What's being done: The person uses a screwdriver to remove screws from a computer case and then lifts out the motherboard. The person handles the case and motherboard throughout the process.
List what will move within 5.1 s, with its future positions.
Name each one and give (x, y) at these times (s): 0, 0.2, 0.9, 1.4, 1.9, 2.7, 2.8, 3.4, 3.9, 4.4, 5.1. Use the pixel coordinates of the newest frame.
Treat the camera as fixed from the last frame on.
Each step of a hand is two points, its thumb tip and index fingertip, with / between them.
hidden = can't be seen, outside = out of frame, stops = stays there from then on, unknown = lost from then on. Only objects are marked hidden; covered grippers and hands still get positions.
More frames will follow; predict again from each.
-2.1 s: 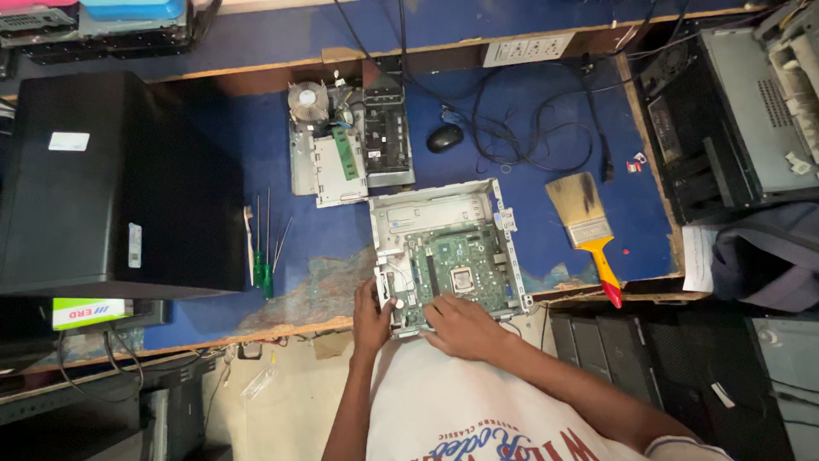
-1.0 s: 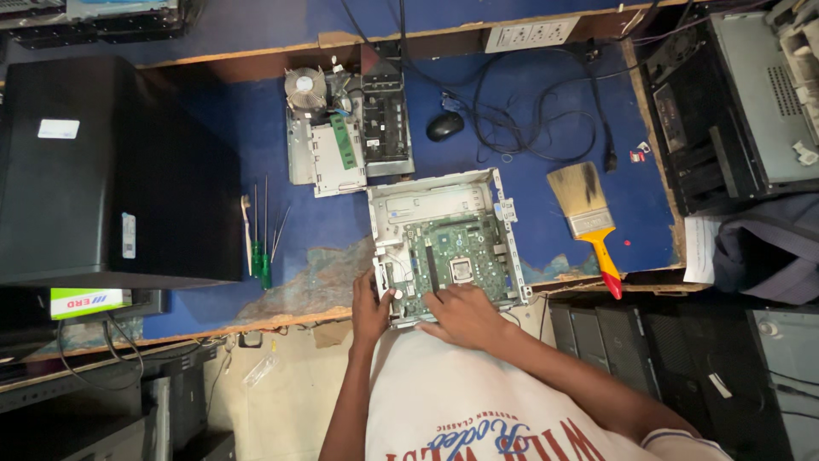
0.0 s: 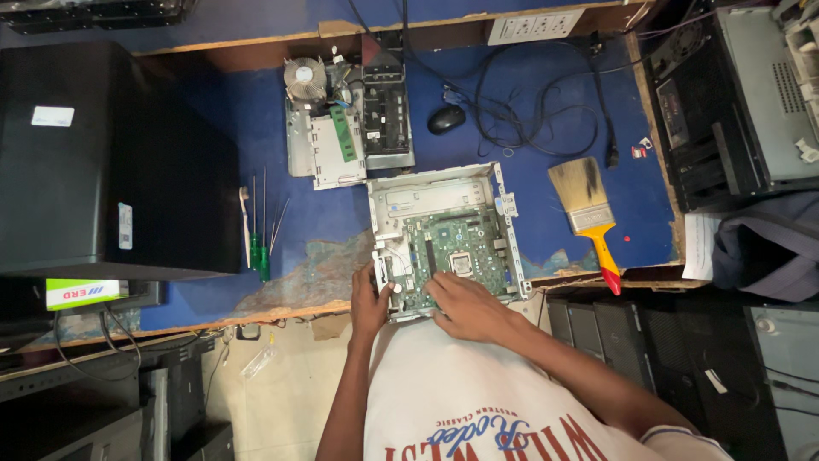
open metal computer case with green motherboard: (445, 241) (445, 241) (441, 244) (438, 246) (437, 245) (437, 245) (437, 245) (432, 251) stops
green-handled screwdriver: hidden hidden hidden (458, 274) (473, 261) (495, 278) (490, 275) (434, 227) (425, 228) hidden hidden
left hand: (391, 283)/(372, 260) (391, 284)/(373, 262) (389, 289)/(373, 269) (424, 299)/(413, 270) (374, 276)/(376, 270) (347, 253)/(327, 242) (361, 270)/(343, 257) (379, 289)/(365, 274) stops
right hand: (434, 313)/(434, 294) (429, 309)/(441, 293) (448, 286)/(455, 276) (463, 267)/(470, 259) (484, 250)/(492, 246) (512, 267)/(518, 267) (504, 265)/(512, 266) (441, 216)/(449, 215) (428, 218)/(438, 217) (395, 220)/(406, 202) (392, 214)/(401, 198)

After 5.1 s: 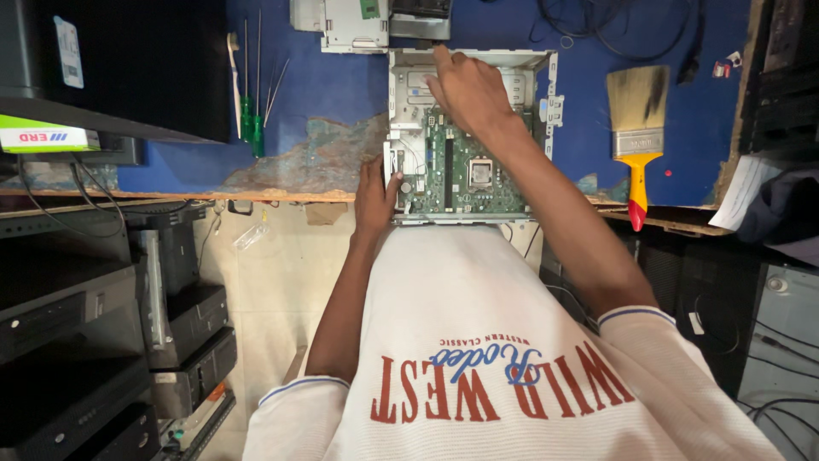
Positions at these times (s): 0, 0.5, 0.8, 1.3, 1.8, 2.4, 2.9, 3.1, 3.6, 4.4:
open metal computer case with green motherboard: (468, 138) (467, 138) (467, 140) (465, 135) (467, 137) (467, 137) (472, 115) stops
left hand: (398, 174)/(383, 153) (398, 173)/(382, 153) (398, 173)/(383, 153) (397, 172)/(382, 153) (398, 173)/(383, 152) (399, 173)/(383, 153) (345, 86)/(340, 80) outside outside outside
right hand: (429, 80)/(443, 60) (434, 85)/(430, 63) (430, 80)/(443, 62) (423, 90)/(431, 65) (434, 88)/(434, 70) (440, 88)/(438, 64) (437, 86)/(444, 67) (441, 82)/(449, 65) (446, 81)/(454, 65) (451, 79)/(460, 64)

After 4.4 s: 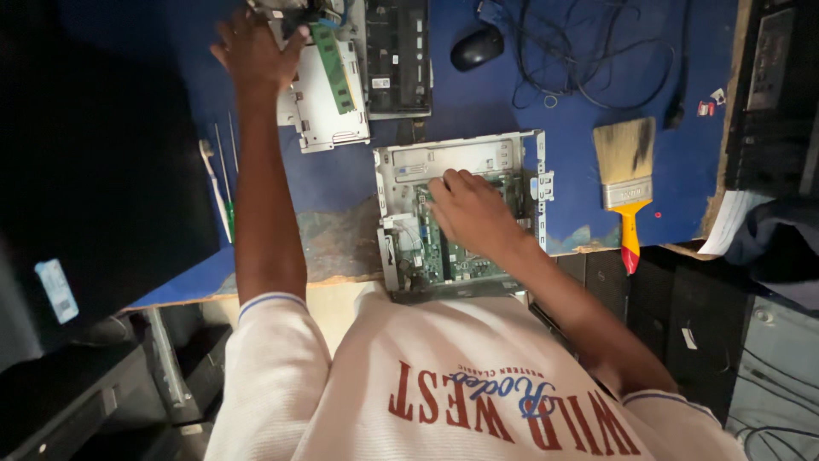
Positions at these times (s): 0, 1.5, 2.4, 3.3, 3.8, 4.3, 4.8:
right hand: (434, 208)/(441, 195) (435, 230)/(440, 213) (422, 162)/(440, 139) (411, 201)/(418, 175) (417, 193)/(416, 171) (426, 194)/(407, 171) (423, 198)/(413, 175)

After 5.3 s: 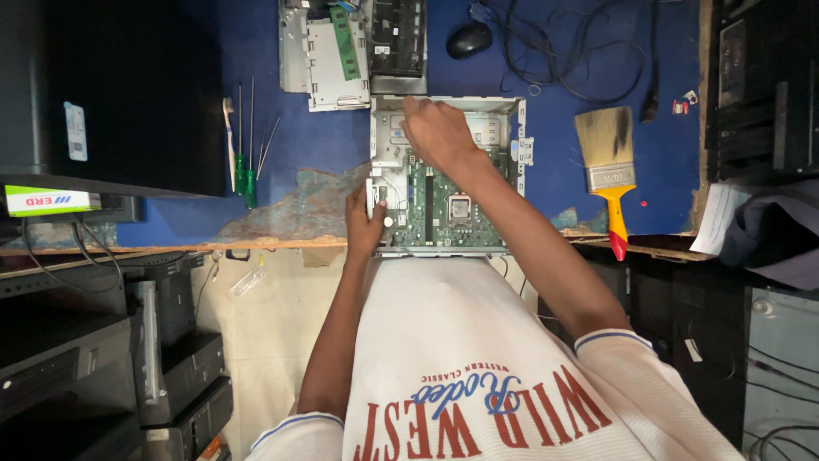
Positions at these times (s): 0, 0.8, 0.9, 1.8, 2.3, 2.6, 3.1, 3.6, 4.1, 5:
right hand: (405, 123)/(414, 108) (400, 138)/(411, 112) (398, 138)/(414, 114) (412, 136)/(409, 113) (412, 138)/(414, 106) (410, 133)/(423, 117) (406, 135)/(423, 119) stops

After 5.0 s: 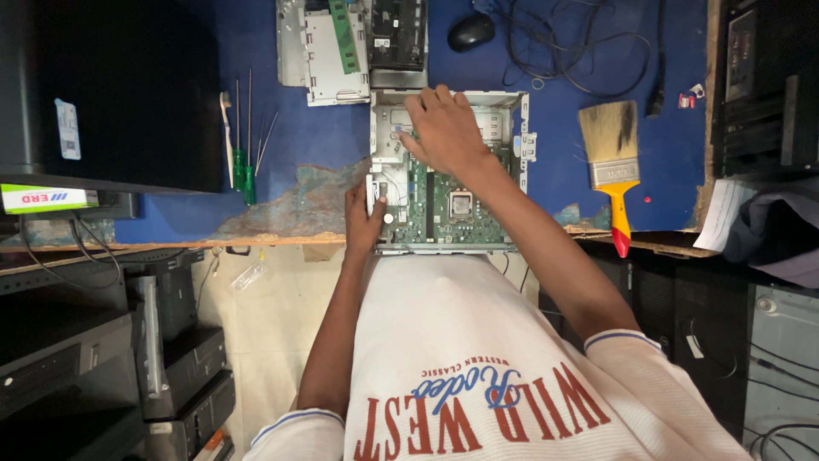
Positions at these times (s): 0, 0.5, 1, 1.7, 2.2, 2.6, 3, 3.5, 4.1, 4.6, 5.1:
green-handled screwdriver: hidden hidden hidden (435, 129) (472, 150) (482, 146) (509, 158) (549, 176) (546, 186) stops
left hand: (382, 198)/(367, 177) (381, 198)/(366, 176) (381, 198)/(366, 176) (375, 198)/(355, 178) (407, 181)/(393, 143) (397, 172)/(400, 161) (276, 32)/outside (334, 181)/(324, 164) (433, 181)/(425, 173) (425, 169)/(427, 163) (429, 174)/(428, 168)
right hand: (404, 135)/(416, 107) (413, 142)/(412, 112) (413, 142)/(412, 109) (445, 132)/(448, 116) (501, 148)/(503, 134) (512, 144)/(513, 131) (543, 161)/(543, 148) (584, 186)/(593, 182) (525, 203)/(529, 201) stops

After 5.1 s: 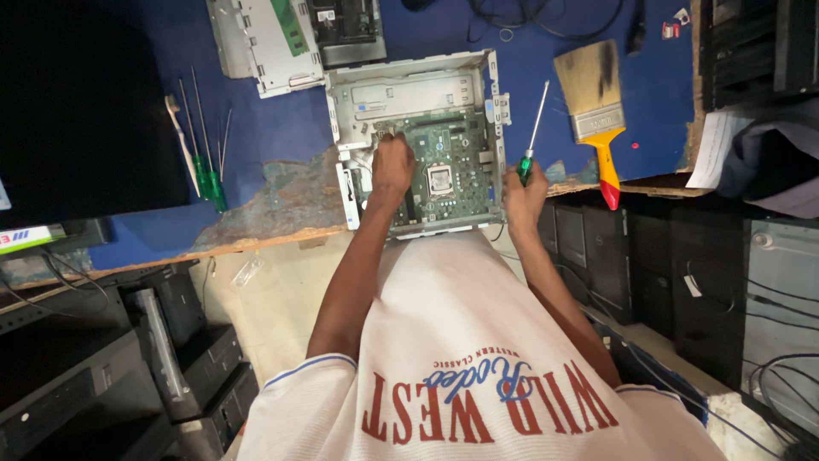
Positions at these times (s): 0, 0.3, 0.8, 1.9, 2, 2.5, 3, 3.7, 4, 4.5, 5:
open metal computer case with green motherboard: (418, 146) (418, 146) (421, 153) (418, 156) (418, 156) (418, 154) (421, 154) (428, 144) (449, 139) (454, 141) (425, 155)
green-handled screwdriver: (529, 154) (533, 156) (534, 157) (533, 159) (533, 158) (466, 192) (355, 255) (484, 258) (525, 257) (523, 259) (429, 261)
left hand: (407, 156)/(405, 149) (405, 156)/(400, 149) (352, 210)/(342, 195) (363, 213)/(346, 199) (362, 212)/(345, 200) (350, 210)/(338, 202) (339, 226)/(348, 222) (390, 211)/(402, 196) (416, 222)/(427, 195) (415, 225)/(424, 194) (384, 230)/(381, 221)
right hand: (511, 175)/(511, 173) (514, 175)/(516, 173) (514, 176)/(516, 175) (511, 176)/(515, 176) (512, 176)/(514, 176) (452, 192)/(458, 199) (377, 250)/(363, 248) (461, 257)/(470, 259) (495, 254)/(514, 264) (493, 256)/(511, 265) (421, 270)/(414, 257)

